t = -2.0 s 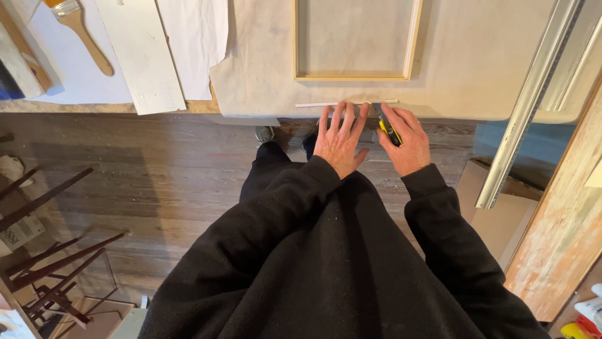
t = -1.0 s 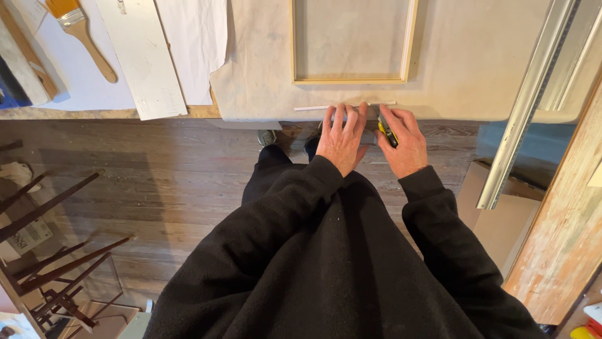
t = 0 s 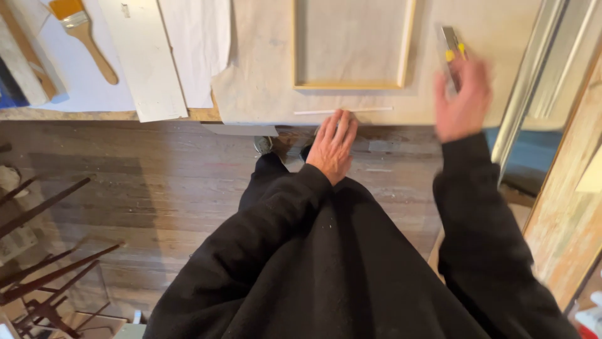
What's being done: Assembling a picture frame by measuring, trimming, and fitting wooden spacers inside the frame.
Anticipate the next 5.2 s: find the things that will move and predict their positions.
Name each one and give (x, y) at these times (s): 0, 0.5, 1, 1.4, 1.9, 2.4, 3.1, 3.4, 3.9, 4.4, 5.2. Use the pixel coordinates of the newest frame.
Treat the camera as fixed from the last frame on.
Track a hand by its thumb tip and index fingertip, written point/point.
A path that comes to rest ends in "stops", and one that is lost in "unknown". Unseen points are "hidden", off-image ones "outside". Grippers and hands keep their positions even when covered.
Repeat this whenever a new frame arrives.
yellow and black utility knife: (454, 58) (465, 91) stops
short white spacer strip: (342, 111) (345, 112) (348, 113) (346, 109) (353, 109) (349, 108) (354, 111) (359, 118) (192, 270) (116, 306) (92, 307)
left hand: (348, 155)/(353, 118) (345, 158)/(355, 120) (345, 158)/(357, 122) (347, 158)/(357, 127) (353, 157)/(362, 133) (351, 155)/(360, 131) (353, 114)/(353, 115) (353, 131)/(356, 120) (194, 258)/(190, 233) (128, 295)/(115, 272) (101, 296)/(89, 274)
right hand: (441, 74)/(450, 69) (369, 110)/(369, 106) (369, 112)/(369, 108) (330, 113)/(332, 110) (329, 110)/(330, 107) (331, 110)/(331, 107) (401, 149)/(402, 142) (390, 147)/(395, 145) (181, 259)/(177, 261) (100, 305)/(83, 309) (79, 304)/(54, 309)

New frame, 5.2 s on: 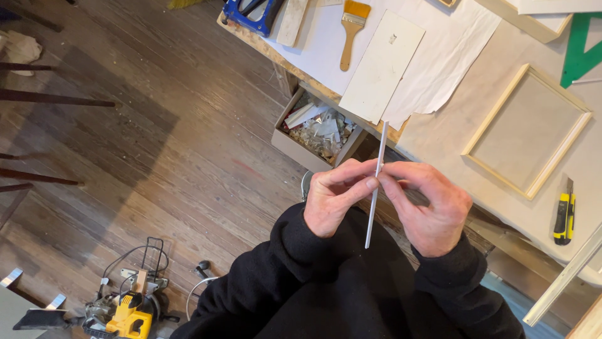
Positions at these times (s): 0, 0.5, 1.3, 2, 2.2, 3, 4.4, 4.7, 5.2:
short white spacer strip: (376, 185) (350, 168) (328, 148) (341, 142) (344, 142) (348, 144) (484, 194) (582, 211) (574, 216)
left hand: (376, 182)/(376, 158) (350, 161)/(346, 143) (325, 149)/(321, 134) (351, 168)/(353, 156) (352, 166)/(355, 154) (351, 160)/(354, 149) (467, 192)/(483, 185) (565, 204)/(587, 203) (585, 219)/(588, 215)
right hand: (379, 175)/(383, 164) (374, 152)/(374, 150) (349, 202)/(360, 185) (362, 184)/(365, 179) (365, 182)/(367, 177) (368, 177)/(366, 174) (517, 219)/(523, 210) (579, 246)/outside (597, 231)/(585, 220)

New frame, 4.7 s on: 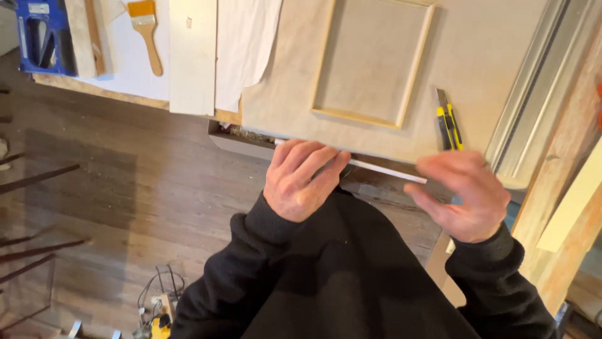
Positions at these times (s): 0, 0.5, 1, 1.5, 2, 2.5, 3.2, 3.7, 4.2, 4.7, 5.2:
short white spacer strip: (351, 161) (404, 151) (379, 132) (391, 117) (330, 131) (292, 166) (365, 127) (362, 124) (360, 125) (365, 126) (368, 126)
left hand: (338, 158)/(344, 153) (408, 153)/(410, 148) (390, 140)/(394, 135) (384, 137)/(389, 120) (351, 144)/(327, 141) (150, 184)/(134, 184) (286, 159)/(282, 157) (355, 158)/(354, 122) (353, 155)/(353, 122) (355, 136)/(364, 127) (366, 122)/(368, 127)
right hand: (406, 187)/(421, 168) (441, 156)/(428, 148) (418, 151)/(416, 144) (426, 132)/(427, 122) (382, 137)/(381, 128) (347, 165)/(344, 158) (410, 135)/(408, 129) (393, 129)/(393, 127) (388, 127)/(387, 124) (385, 127)/(385, 124) (386, 138)/(388, 126)

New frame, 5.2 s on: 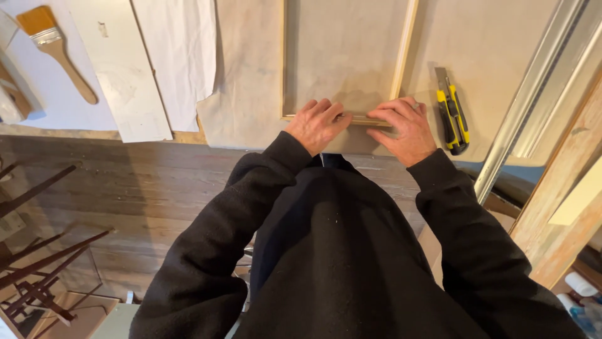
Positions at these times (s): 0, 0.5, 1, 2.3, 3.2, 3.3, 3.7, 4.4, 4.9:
short white spacer strip: (343, 118) (339, 118) (339, 119) (336, 120) (332, 119) (334, 120) (333, 128) hidden hidden
light wooden picture frame: (346, 45) (346, 45) (346, 45) (346, 45) (346, 45) (346, 45) (346, 45) (327, 76) (346, 60)
left hand: (340, 113)/(344, 120) (341, 114)/(343, 117) (339, 115)/(344, 117) (309, 119)/(311, 122) (300, 120)/(303, 119) (300, 119)/(304, 121) (301, 130)/(304, 129) (348, 162)/(336, 139) (294, 33)/outside
right hand: (368, 129)/(369, 115) (372, 128)/(372, 120) (371, 129)/(371, 121) (373, 130)/(371, 121) (361, 127)/(357, 121) (371, 125)/(372, 119) (366, 136)/(371, 128) outside (383, 150)/(379, 128)

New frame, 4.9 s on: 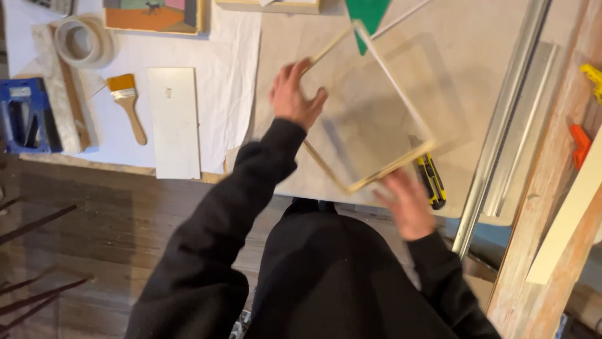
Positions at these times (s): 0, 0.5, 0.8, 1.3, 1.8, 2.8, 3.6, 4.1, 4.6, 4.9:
yellow and black utility knife: (428, 175) (428, 175) (428, 175) (428, 175) (428, 175) (428, 175) (428, 175) (428, 175) (428, 175) (466, 149)
light wooden picture frame: (362, 108) (353, 132) (357, 120) stops
long white spacer strip: (403, 18) (403, 18) (403, 18) outside (394, 160) (370, 182) (374, 181) (383, 179) stops
left hand: (323, 91)/(309, 62) (352, 93)/(357, 74) (370, 68)/(355, 63) (386, 22)/(387, 21) (331, 163)/(337, 161) (337, 193)/(342, 175) (346, 186)/(351, 175) (374, 180)/(380, 181) stops
right hand: (390, 181)/(386, 165) (350, 198)/(338, 196) (357, 190)/(345, 187) (404, 216)/(399, 204) (436, 173)/(444, 148) (421, 192)/(422, 185) (414, 190)/(413, 187) (414, 189)/(412, 182) (432, 173)/(448, 164) (456, 156)/(473, 149)

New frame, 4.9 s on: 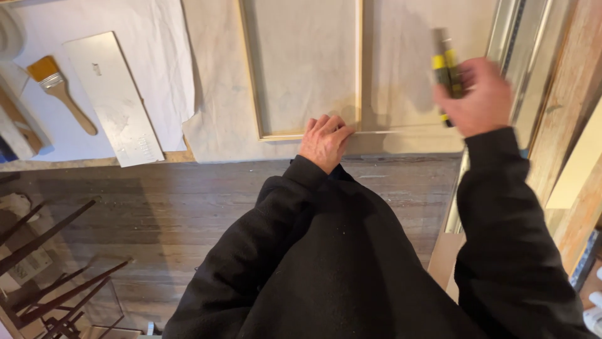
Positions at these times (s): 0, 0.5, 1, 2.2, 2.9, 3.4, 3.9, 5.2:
yellow and black utility knife: (447, 75) (473, 147) (430, 190) (369, 190) (419, 211) (442, 172) (427, 125) (421, 122)
long white spacer strip: (346, 133) (343, 134) (344, 134) (346, 135) (355, 138) outside outside outside
left hand: (347, 136)/(352, 129) (343, 135)/(348, 132) (348, 134)/(348, 133) (345, 136)/(347, 136) (350, 141)/(353, 136) outside outside outside
right hand: (441, 85)/(460, 72) (484, 162)/(485, 138) (410, 189)/(428, 172) (359, 185)/(358, 172) (400, 198)/(415, 197) (428, 173)/(444, 165) (417, 139)/(433, 128) (405, 132)/(421, 120)

